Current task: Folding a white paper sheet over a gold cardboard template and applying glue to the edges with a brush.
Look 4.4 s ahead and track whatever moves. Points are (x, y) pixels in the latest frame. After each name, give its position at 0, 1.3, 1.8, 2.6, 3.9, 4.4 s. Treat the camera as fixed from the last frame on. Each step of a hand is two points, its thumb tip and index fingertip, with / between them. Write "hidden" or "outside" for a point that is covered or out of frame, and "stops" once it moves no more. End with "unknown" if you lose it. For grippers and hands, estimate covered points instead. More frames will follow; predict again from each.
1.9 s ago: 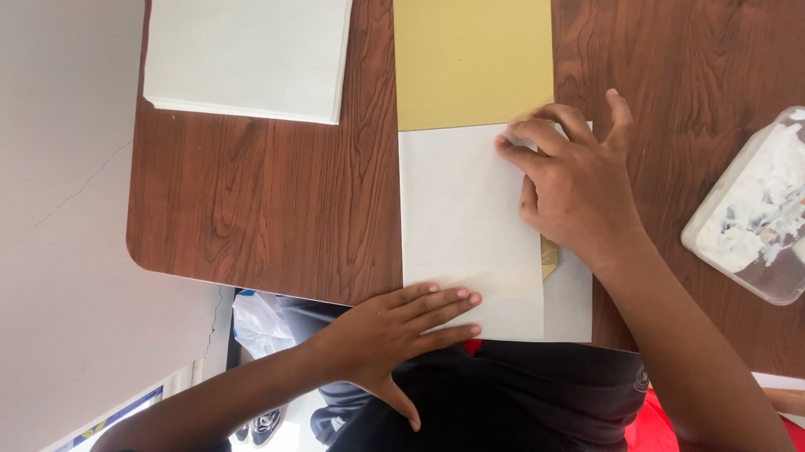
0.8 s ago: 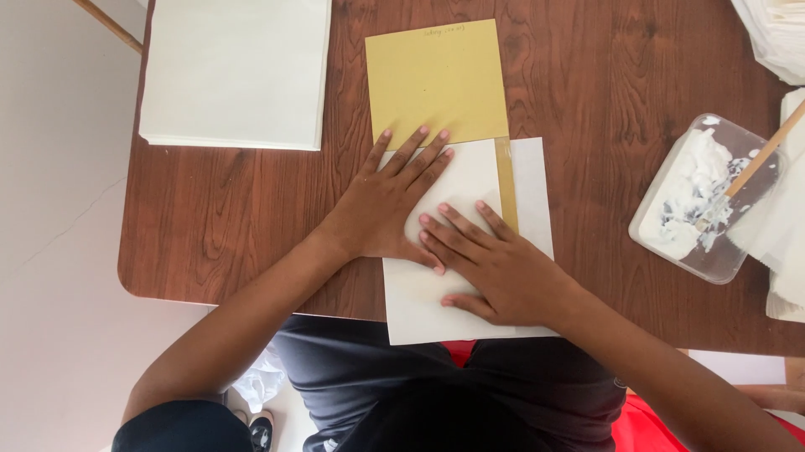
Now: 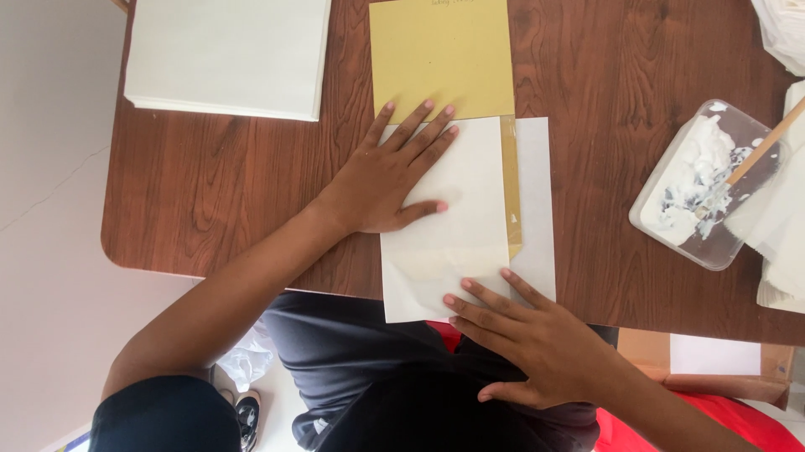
white paper sheet: (465, 221) (464, 223) (456, 228) (444, 234) (442, 228) (441, 211)
gold cardboard template: (441, 58) (441, 58) (441, 58) (441, 58) (441, 58) (458, 48)
left hand: (450, 206)/(457, 126) (452, 164)/(474, 127) (448, 170)/(475, 129) (455, 178)/(487, 139) (465, 158)/(496, 134) (457, 137)/(495, 120)
right hand: (472, 396)/(450, 319) (540, 162)/(550, 156) (526, 166)/(555, 159) (505, 157)/(508, 180) (478, 236)/(499, 179) (495, 269)/(482, 220)

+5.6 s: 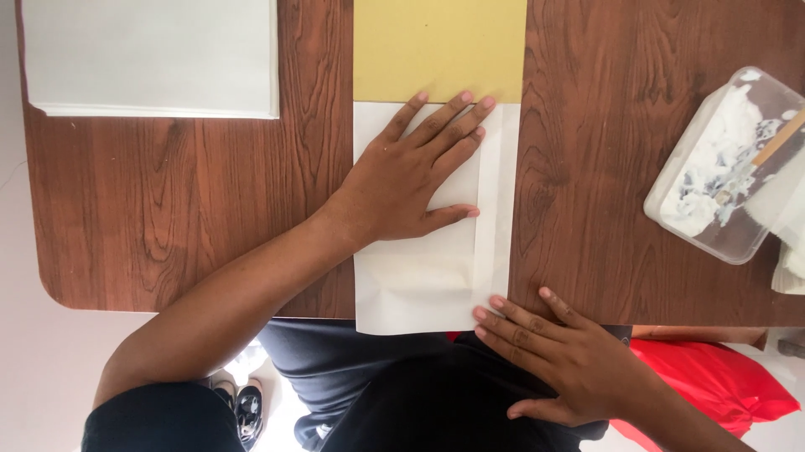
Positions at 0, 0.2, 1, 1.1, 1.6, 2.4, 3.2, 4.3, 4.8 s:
white paper sheet: (434, 221) (434, 221) (432, 221) (431, 222) (441, 212) (445, 191) stops
gold cardboard template: (439, 35) (438, 24) (437, 21) (436, 25) (440, 9) outside (445, 1) outside outside
left hand: (483, 209)/(484, 129) (483, 210)/(494, 121) (457, 164)/(488, 120) (455, 163)/(488, 120) (472, 157)/(494, 108) (477, 132)/(492, 87) (458, 123)/(494, 90) (472, 119)/(492, 84) (471, 121)/(495, 88)
right hand: (503, 413)/(479, 329) (525, 405)/(491, 344) (497, 268)/(473, 209) (488, 314)/(468, 241) (522, 400)/(489, 323) (460, 375)/(418, 318) (414, 388)/(366, 325) (513, 171)/(506, 106) (490, 342)/(476, 229)

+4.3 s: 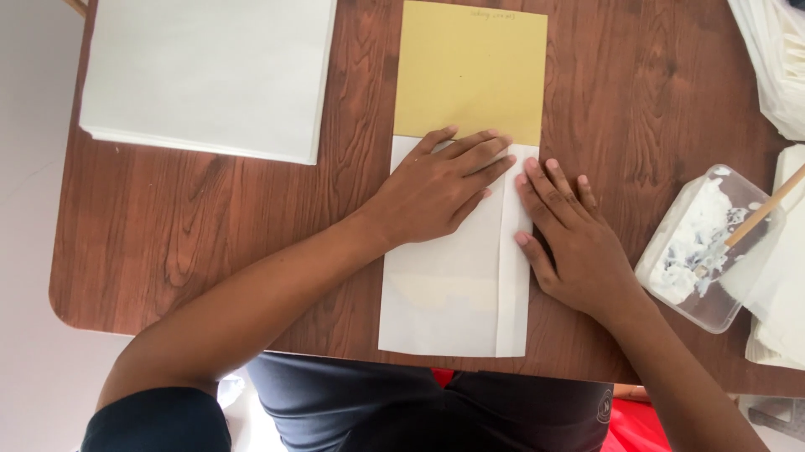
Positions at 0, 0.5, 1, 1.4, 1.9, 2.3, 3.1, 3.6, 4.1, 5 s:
left hand: (489, 186)/(508, 159) (488, 188)/(510, 162) (489, 190)/(488, 175) (489, 205)/(497, 162) (485, 198)/(500, 148) (488, 199)/(506, 142) (518, 197)/(513, 152) (522, 210)/(509, 155) (483, 169)/(506, 156) (462, 145)/(516, 150)
right hand: (521, 235)/(519, 178) (493, 395)/(486, 284) (531, 373)/(512, 329) (510, 231)/(530, 167) (502, 236)/(516, 177) (514, 216)/(518, 188) (510, 340)/(494, 262) outside/(482, 364) (425, 356)/(406, 297) (422, 356)/(403, 306)

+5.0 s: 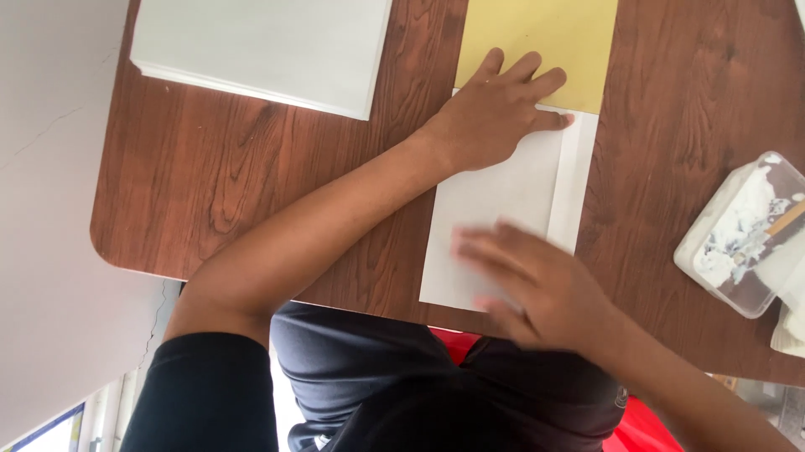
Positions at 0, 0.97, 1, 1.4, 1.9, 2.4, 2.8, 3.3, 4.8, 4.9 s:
white paper sheet: (508, 207) (514, 210) (514, 209) (508, 204) (510, 205) (519, 209) (516, 210) (520, 221) stops
wooden glue brush: (787, 217) (787, 217) (787, 217) (787, 217) (787, 217) (787, 217) (787, 217) (787, 217) outside outside
left hand: (515, 109)/(569, 118) (520, 96)/(572, 119) (520, 96)/(572, 118) (518, 91)/(573, 120) (544, 140)/(564, 118) (548, 151)/(564, 120) (546, 159)/(561, 120) (545, 165)/(560, 118) (551, 170)/(574, 131) (550, 171)/(574, 129)
right hand: (472, 309)/(457, 259) (551, 274)/(516, 285) (544, 263)/(510, 272) (440, 344)/(423, 245) (487, 403)/(456, 352) (558, 273)/(552, 233) (547, 296)/(543, 249) (612, 257)/(615, 261) outside outside

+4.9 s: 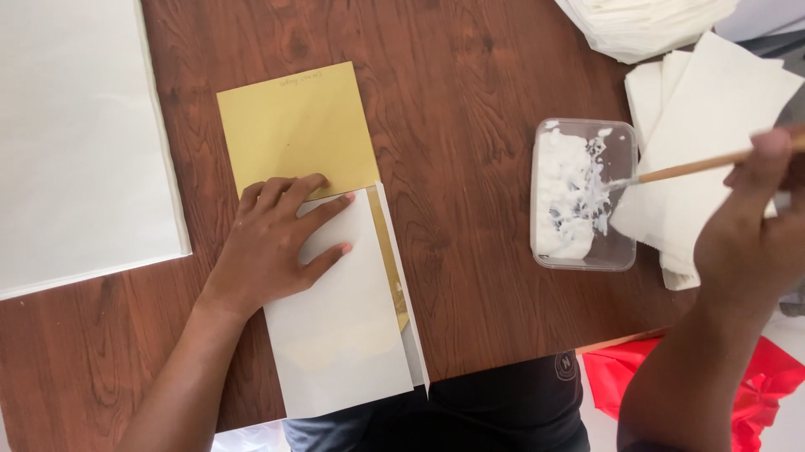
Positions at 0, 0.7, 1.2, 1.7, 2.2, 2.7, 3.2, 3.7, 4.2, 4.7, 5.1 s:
wooden glue brush: (717, 162) (698, 257) (734, 249) (502, 282) (441, 304) (445, 328) (433, 335) (435, 332) (437, 336) (447, 346) (439, 322)
left hand: (347, 241)/(349, 198) (348, 241)/(351, 199) (344, 254)/(343, 202) (335, 270)/(338, 212) (332, 268)/(330, 212) stops
right hand: (772, 138)/(751, 136) (724, 251)/(702, 248) outside/(769, 265) (551, 312)/(527, 284) (462, 314)/(447, 292) (428, 311)/(432, 291) (412, 307)/(415, 295) (404, 294)/(405, 283) (400, 300)/(404, 290) (399, 304)/(405, 302) (398, 286)/(402, 279)

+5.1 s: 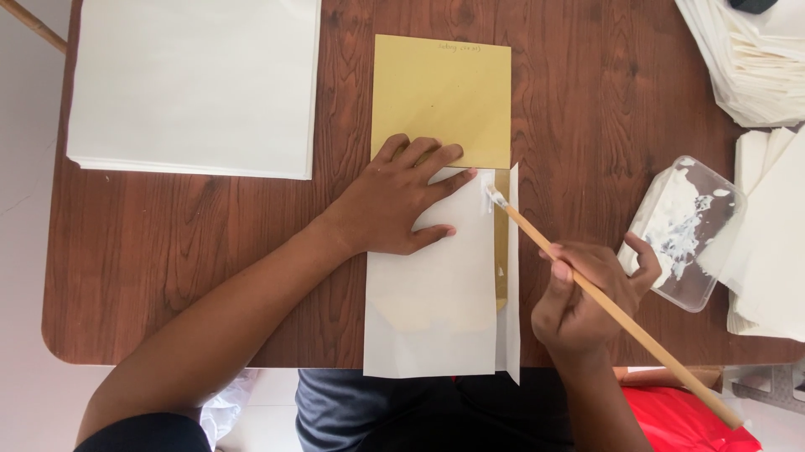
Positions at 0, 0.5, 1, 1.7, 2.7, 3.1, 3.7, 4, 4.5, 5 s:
wooden glue brush: (608, 303) (624, 349) (647, 326) (644, 309) (640, 305) (638, 301) (648, 370) (642, 350) (657, 351) (644, 328)
left hand: (455, 230)/(471, 173) (456, 243)/(469, 172) (457, 268)/(469, 172) (455, 269)/(469, 171) (455, 275)/(470, 170) (456, 275)/(470, 171) (456, 288)/(470, 172) (456, 297)/(472, 172) stops
right hand: (568, 260)/(556, 257) (579, 311)/(569, 313) (587, 271)/(562, 268) (583, 265)/(563, 270) (591, 262)/(589, 263) (590, 262)/(583, 257) (601, 334)/(582, 329) (575, 301)/(563, 299) (591, 317)/(575, 319) (587, 291)/(568, 292)

